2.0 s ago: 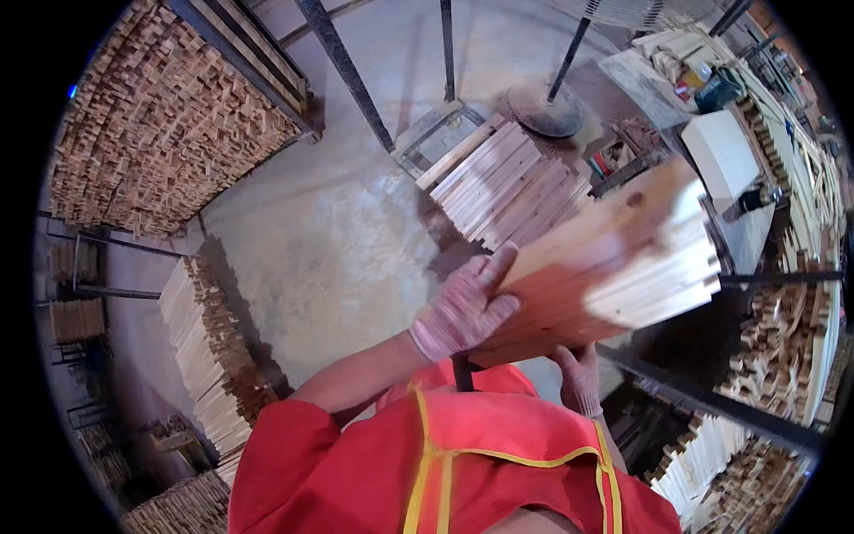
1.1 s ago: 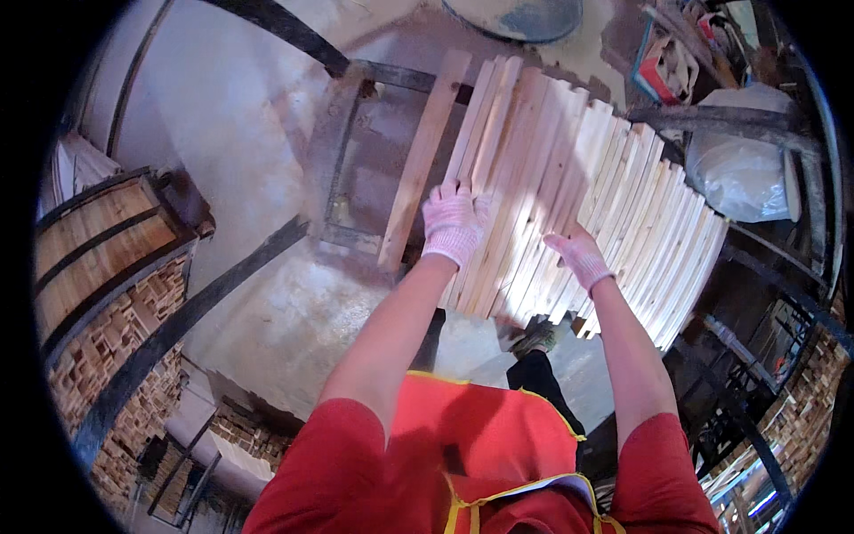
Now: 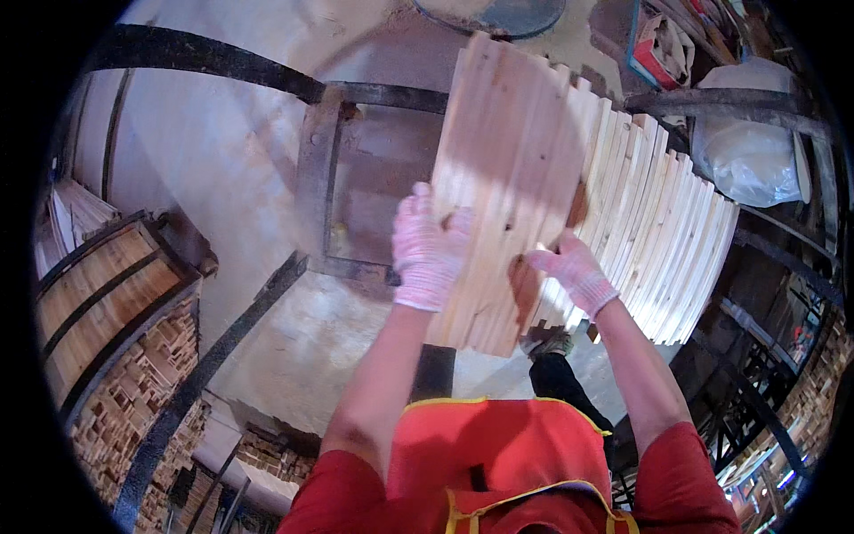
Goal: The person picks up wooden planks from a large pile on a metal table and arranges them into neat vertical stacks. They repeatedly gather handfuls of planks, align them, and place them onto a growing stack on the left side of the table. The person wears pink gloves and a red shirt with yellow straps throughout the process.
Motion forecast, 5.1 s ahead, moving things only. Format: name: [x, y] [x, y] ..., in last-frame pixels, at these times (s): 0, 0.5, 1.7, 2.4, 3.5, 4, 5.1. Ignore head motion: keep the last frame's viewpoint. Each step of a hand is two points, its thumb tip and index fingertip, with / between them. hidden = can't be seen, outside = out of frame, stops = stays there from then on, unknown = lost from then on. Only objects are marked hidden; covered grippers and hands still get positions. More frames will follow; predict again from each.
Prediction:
bundle of wooden planks: [500, 194] [383, 170] hidden hidden hidden hidden hidden
wooden plank: hidden hidden hidden hidden [703, 528] [743, 483] [743, 483]
wooden plank: hidden hidden hidden hidden [715, 495] [715, 495] [698, 500]
left hand: [458, 213]/[417, 188] [341, 184]/[319, 172] [670, 439]/[684, 416] [691, 478]/[693, 474] [684, 515]/[688, 503] [725, 458]/[740, 455] [717, 465]/[733, 460]
right hand: [525, 255]/[536, 244] [428, 270]/[443, 243] [633, 496]/[632, 484] [612, 527]/[603, 522] [683, 506]/[686, 495] [692, 493]/[691, 488] [695, 489]/[692, 489]

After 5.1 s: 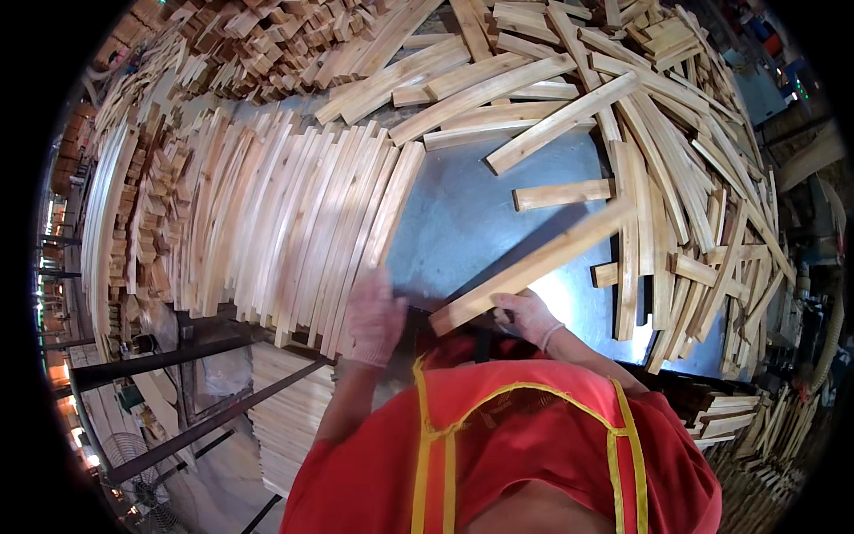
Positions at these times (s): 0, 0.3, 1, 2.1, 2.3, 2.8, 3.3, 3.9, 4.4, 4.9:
wooden plank: [534, 267] [467, 216] hidden hidden hidden hidden hidden hidden hidden hidden
wooden plank: [563, 123] [563, 123] [588, 106] hidden hidden hidden hidden hidden hidden hidden
wooden plank: hidden [654, 161] [654, 163] [413, 231] [407, 226] hidden hidden hidden hidden hidden
wooden plank: hidden hidden hidden [621, 187] [623, 166] [553, 232] [486, 245] [413, 235] hidden hidden
wooden plank: hidden hidden hidden [645, 229] [645, 229] [632, 235] [614, 259] [429, 224] [418, 220] hidden
wooden plank: hidden [629, 234] [629, 234] [629, 234] [629, 234] [629, 234] [629, 234] [629, 234] [466, 229] [483, 271]
left hand: [401, 307]/[382, 271] [444, 289]/[430, 253] [515, 175]/[499, 137] [400, 303]/[376, 267] [430, 300]/[413, 257] [546, 271]/[539, 267] [469, 314]/[455, 292] [423, 306]/[403, 269] [405, 303]/[387, 268] [467, 322]/[440, 287]
right hand: [494, 298]/[495, 303] [486, 272]/[480, 268] [646, 184]/[661, 175] [430, 253]/[443, 232] [579, 205]/[599, 192] [618, 239]/[635, 226] [614, 244]/[622, 233] [423, 271]/[433, 255] [488, 202]/[496, 189] [471, 294]/[474, 269]

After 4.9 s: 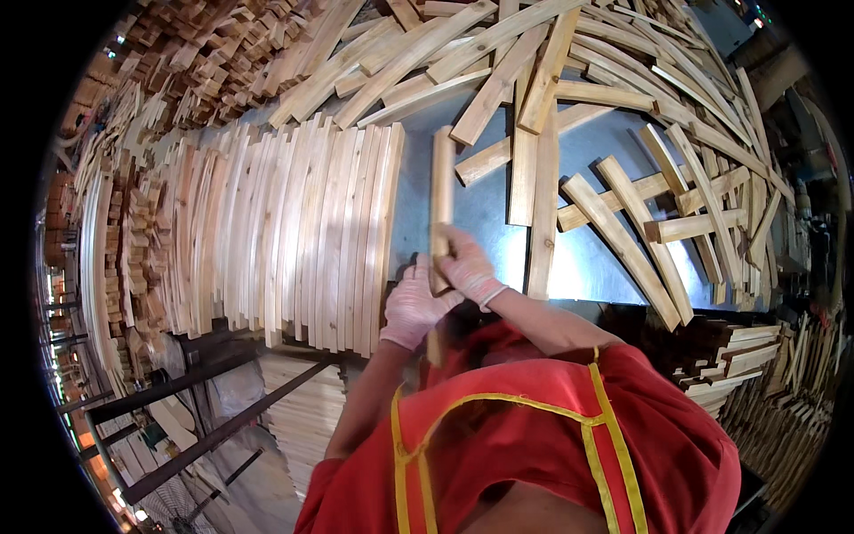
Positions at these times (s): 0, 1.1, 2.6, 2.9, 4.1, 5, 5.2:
wooden plank: [442, 227] [396, 205] hidden hidden hidden hidden hidden
wooden plank: [498, 87] [506, 136] hidden hidden hidden hidden hidden
wooden plank: [548, 69] [543, 114] [407, 215] hidden hidden hidden hidden
wooden plank: [524, 154] [524, 154] [517, 135] [467, 208] hidden hidden hidden
wooden plank: [544, 200] [544, 200] [555, 172] [503, 201] hidden hidden hidden
wooden plank: [500, 154] [500, 154] [500, 154] [500, 154] [562, 144] hidden hidden
wooden plank: [697, 226] [697, 226] [697, 226] [697, 226] [682, 211] [440, 229] [446, 218]
left hand: [444, 286]/[412, 256] [476, 227]/[468, 208] [508, 204]/[491, 171] [460, 312]/[461, 271] [506, 203]/[489, 174] [449, 336]/[432, 295] [469, 331]/[459, 288]
right hand: [444, 257]/[443, 232] [514, 179]/[530, 149] [568, 247]/[574, 212] [515, 280]/[510, 239] [680, 216]/[680, 223] [485, 265]/[490, 238] [622, 249]/[636, 227]

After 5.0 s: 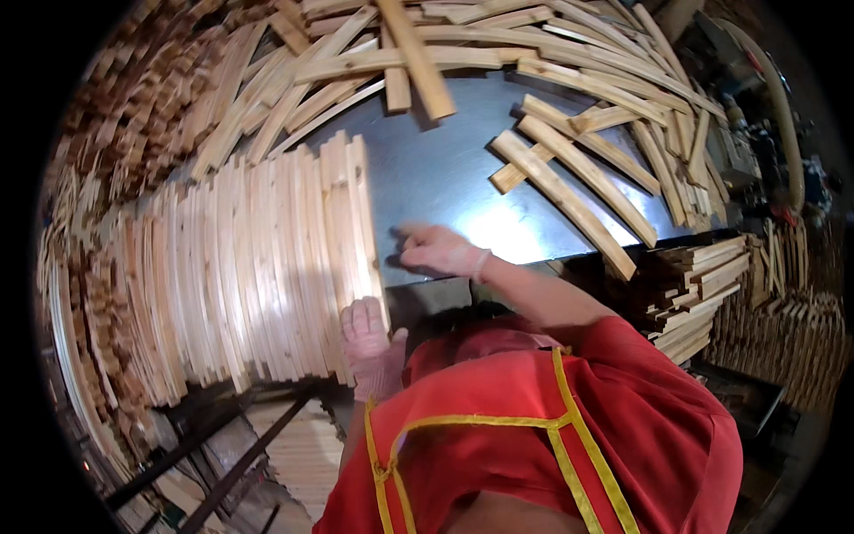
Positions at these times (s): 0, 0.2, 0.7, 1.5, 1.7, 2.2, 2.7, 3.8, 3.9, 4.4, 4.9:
wooden plank: [563, 200] [562, 193] [459, 217] [380, 246] hidden hidden hidden hidden hidden hidden hidden
wooden plank: [587, 178] [587, 178] [587, 178] [474, 201] [396, 238] hidden hidden hidden hidden hidden hidden
wooden plank: [594, 144] [594, 144] [592, 147] [487, 199] [408, 232] hidden hidden hidden hidden hidden hidden
wooden plank: [416, 56] [416, 56] [416, 56] [416, 56] [416, 56] [416, 56] [444, 42] [478, 88] [482, 89] [432, 202] [423, 229]
wooden plank: hidden hidden hidden [334, 106] [334, 106] [326, 103] [449, 32] [441, 57] stops
wooden plank: hidden hidden hidden [623, 128] [623, 128] [623, 128] [623, 128] [583, 148] [585, 134] [556, 151] [491, 209]
left hand: [402, 336]/[373, 299] [419, 325]/[395, 285] [465, 225]/[455, 214] [397, 274]/[366, 251] [412, 284]/[376, 259] [407, 287]/[391, 261] [406, 278]/[395, 256] [453, 178]/[427, 150] [471, 184]/[446, 168] [437, 313]/[417, 286] [505, 272]/[495, 257]
right hand: [415, 256]/[416, 231] [553, 207]/[562, 182] [604, 166]/[612, 150] [491, 238]/[499, 201] [415, 271]/[424, 235] [380, 141]/[384, 131] [457, 124]/[446, 115] [588, 148]/[578, 128] [594, 138]/[585, 115] [560, 106]/[544, 103] [508, 132]/[487, 131]

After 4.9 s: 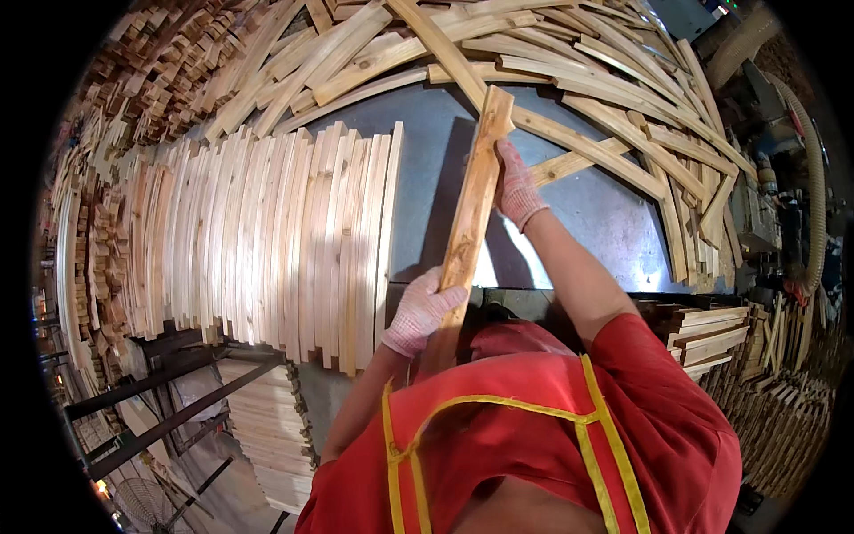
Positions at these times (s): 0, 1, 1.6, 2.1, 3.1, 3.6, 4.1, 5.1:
wooden plank: [440, 51] [440, 106] [396, 221] hidden hidden hidden hidden hidden
wooden plank: [470, 220] [421, 203] [339, 194] hidden hidden hidden hidden hidden
wooden plank: hidden hidden [603, 89] [603, 89] [457, 241] [469, 137] [469, 137] hidden
wooden plank: hidden hidden hidden [649, 136] [613, 177] [425, 197] [405, 189] hidden
wooden plank: hidden hidden hidden outside [522, 98] [522, 98] [541, 122] [429, 191]
wooden plank: hidden [593, 151] [593, 151] [593, 151] [593, 151] [593, 151] [593, 151] [524, 151]
left hand: [460, 288]/[458, 270] [428, 285]/[413, 258] [370, 268]/[359, 245] [486, 229]/[471, 182] [446, 304]/[441, 280] [453, 261]/[444, 240] [427, 294]/[400, 263] [421, 276]/[404, 233]
right hand: [498, 143]/[481, 139] [503, 172]/[491, 175] [403, 290]/[403, 277] [559, 41]/[566, 36] [593, 194]/[615, 189] [477, 186]/[476, 176] [522, 133]/[523, 127] [543, 185]/[555, 161]

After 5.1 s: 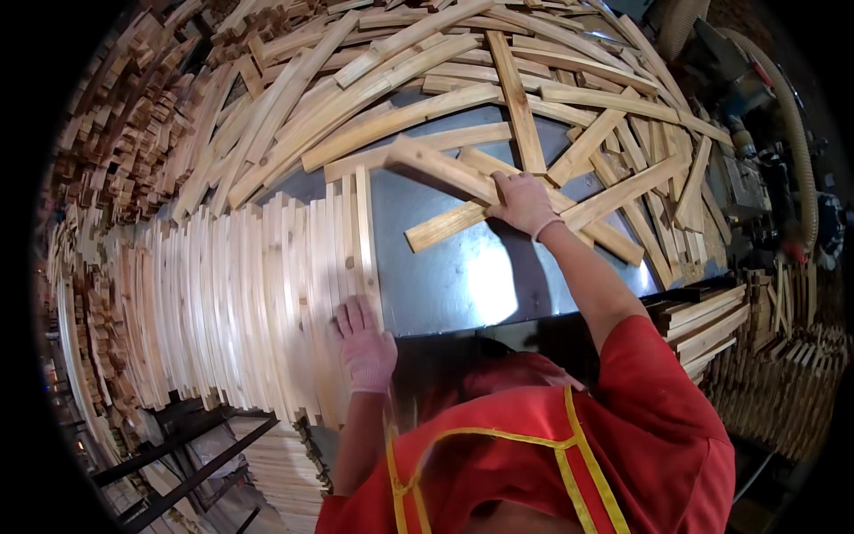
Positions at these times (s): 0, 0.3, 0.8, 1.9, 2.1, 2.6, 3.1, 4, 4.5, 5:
wooden plank: [467, 180] [415, 207] [376, 266] hidden hidden hidden hidden hidden hidden hidden
wooden plank: [560, 207] [560, 207] [498, 216] [384, 284] hidden hidden hidden hidden hidden hidden
wooden plank: [474, 214] [474, 214] [474, 214] [529, 237] [496, 243] [418, 281] hidden hidden hidden hidden
wooden plank: hidden hidden [543, 124] [514, 141] [559, 155] [453, 267] [407, 269] hidden hidden hidden
wooden plank: [587, 144] [587, 144] [587, 144] [587, 144] [587, 144] [587, 144] [492, 163] [450, 276] [414, 267] hidden
wooden plank: [624, 194] [624, 194] [624, 194] [624, 194] [624, 194] [624, 194] [624, 194] [535, 248] [429, 263] hidden
wooden plank: hidden hidden hidden hidden hidden hidden hidden hidden [537, 126] [452, 229]
left hand: [385, 330]/[357, 293] [427, 296]/[388, 271] [395, 323]/[367, 292] [498, 310]/[481, 276] [463, 322]/[444, 292] [451, 382]/[444, 361] [417, 331]/[398, 298] [456, 309]/[442, 287] [441, 321]/[420, 287] [446, 319]/[428, 286]
right hand: [489, 214]/[498, 186] [410, 272]/[414, 239] [516, 243]/[516, 207] [531, 177]/[532, 143] [552, 179]/[549, 163] [442, 292]/[457, 275] [491, 170]/[486, 159] [524, 238]/[533, 206] [520, 148]/[524, 129] [466, 293]/[453, 273]

